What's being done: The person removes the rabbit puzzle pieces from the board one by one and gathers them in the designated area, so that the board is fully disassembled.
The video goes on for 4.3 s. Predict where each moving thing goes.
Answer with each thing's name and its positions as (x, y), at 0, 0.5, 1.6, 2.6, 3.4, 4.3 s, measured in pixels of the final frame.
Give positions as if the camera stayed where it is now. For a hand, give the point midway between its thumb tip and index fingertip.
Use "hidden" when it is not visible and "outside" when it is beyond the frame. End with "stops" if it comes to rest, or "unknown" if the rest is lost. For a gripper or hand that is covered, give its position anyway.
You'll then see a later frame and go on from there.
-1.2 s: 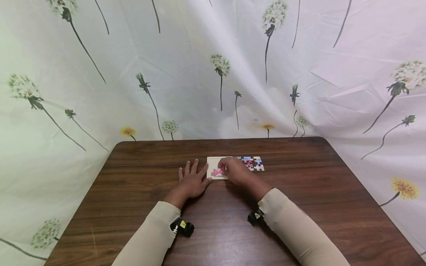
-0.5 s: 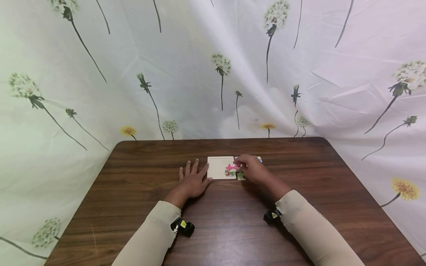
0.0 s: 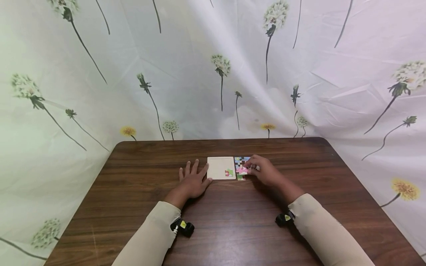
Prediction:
pink puzzle piece: (244, 170) (250, 173) (251, 177) stops
right hand: (237, 169) (244, 173) (246, 174) (245, 176) (237, 172) (222, 173)

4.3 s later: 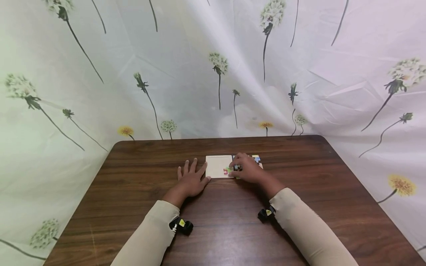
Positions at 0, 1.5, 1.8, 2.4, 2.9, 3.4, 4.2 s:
green and red puzzle piece: (228, 171) (227, 172) (227, 171) (237, 169) (248, 168) (254, 169) (261, 173)
right hand: (220, 171) (218, 169) (218, 169) (227, 167) (236, 166) (243, 168) (253, 171)

